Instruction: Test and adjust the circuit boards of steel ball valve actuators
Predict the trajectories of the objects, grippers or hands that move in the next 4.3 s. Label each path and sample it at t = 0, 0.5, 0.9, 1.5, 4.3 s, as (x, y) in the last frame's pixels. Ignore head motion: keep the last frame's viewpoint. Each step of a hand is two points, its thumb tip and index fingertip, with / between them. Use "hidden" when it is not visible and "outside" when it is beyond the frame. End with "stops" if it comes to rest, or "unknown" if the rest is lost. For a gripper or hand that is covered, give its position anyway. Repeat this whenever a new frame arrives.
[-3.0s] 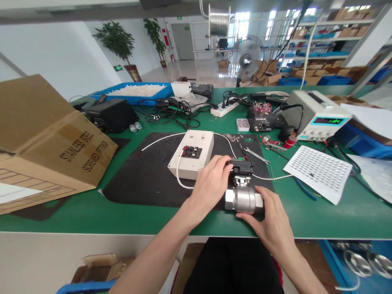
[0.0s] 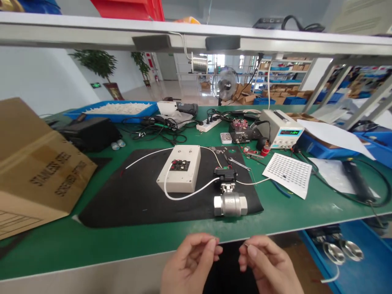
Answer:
left hand: (216, 239)/(213, 243) (215, 206)/(220, 205) (224, 190)/(225, 192) (222, 192)/(222, 192) unknown
right hand: (249, 247)/(245, 247) (246, 204)/(245, 201) (235, 188)/(233, 191) (239, 190)/(233, 190) (226, 232)/(228, 228)

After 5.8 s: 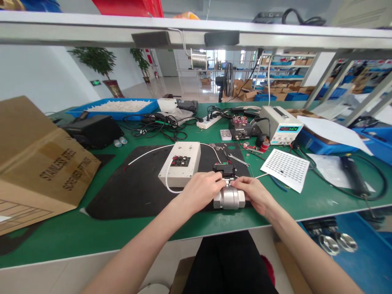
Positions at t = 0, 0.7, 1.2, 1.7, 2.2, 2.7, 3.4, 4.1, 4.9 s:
left hand: (221, 186)/(221, 186) (222, 185)/(223, 186) (221, 185)/(225, 184) (221, 185)/(226, 183) (221, 184)/(226, 184) (221, 185)/(226, 184) (204, 195)/(213, 188) (214, 190)/(219, 188) (209, 193)/(212, 191)

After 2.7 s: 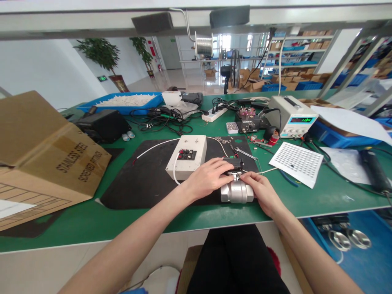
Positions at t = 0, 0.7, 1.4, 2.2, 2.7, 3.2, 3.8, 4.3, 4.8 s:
left hand: (229, 179)/(234, 178) (211, 188)/(220, 181) (221, 183)/(226, 181) (217, 186)/(219, 184) (239, 185)/(240, 181) (239, 184)/(239, 180) (229, 184)/(230, 179) (229, 177)/(230, 178) (232, 177)/(231, 179)

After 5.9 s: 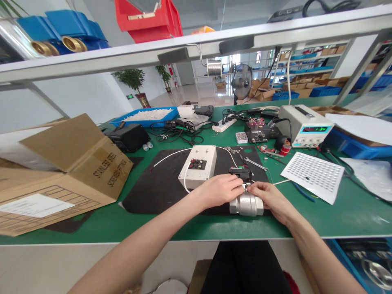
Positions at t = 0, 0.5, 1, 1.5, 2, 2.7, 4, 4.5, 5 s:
left hand: (239, 191)/(240, 193) (239, 190)/(239, 193) (238, 191)/(239, 192) (238, 191)/(241, 191) (238, 190)/(241, 191) (237, 191)/(239, 190) (240, 200)/(238, 184) (246, 199)/(247, 189) (251, 199)/(252, 186)

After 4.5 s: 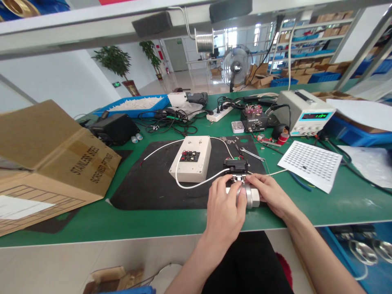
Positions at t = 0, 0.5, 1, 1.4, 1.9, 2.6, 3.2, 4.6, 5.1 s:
left hand: (241, 193)/(243, 182) (247, 192)/(248, 179) (246, 191)/(248, 178) (246, 191)/(248, 179) (246, 191)/(247, 179) (252, 191)/(252, 178) (252, 193)/(251, 178) (251, 192)/(248, 177) (248, 192)/(243, 177)

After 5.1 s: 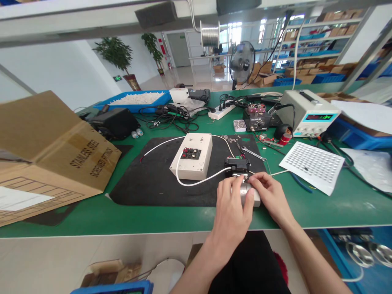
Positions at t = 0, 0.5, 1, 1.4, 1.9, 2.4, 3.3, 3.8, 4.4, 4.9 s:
steel ball valve with black actuator: (241, 180) (240, 186) (242, 192) stops
left hand: (249, 192)/(245, 177) (226, 161)/(214, 152) (242, 174)/(238, 168) (241, 177)/(238, 167) (241, 182)/(237, 168) (240, 183)/(236, 169) (241, 183)/(233, 165) (235, 208)/(233, 196) (236, 196)/(238, 193) (236, 195)/(238, 192)
right hand: (250, 179)/(251, 182) (238, 204)/(248, 186) (239, 214)/(251, 192) (238, 216)/(248, 190) (250, 194)/(255, 191) (250, 196)/(251, 194) (246, 182)/(247, 164) stops

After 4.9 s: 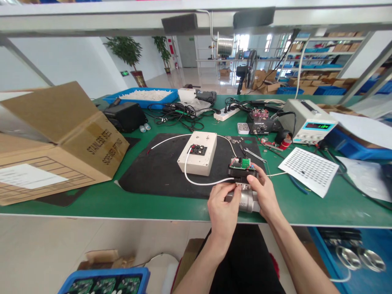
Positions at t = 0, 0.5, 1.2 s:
left hand: (239, 188)/(241, 185) (233, 174)/(217, 155) (245, 178)/(236, 158)
right hand: (247, 175)/(250, 163) (248, 177)/(250, 163) (237, 212)/(244, 187)

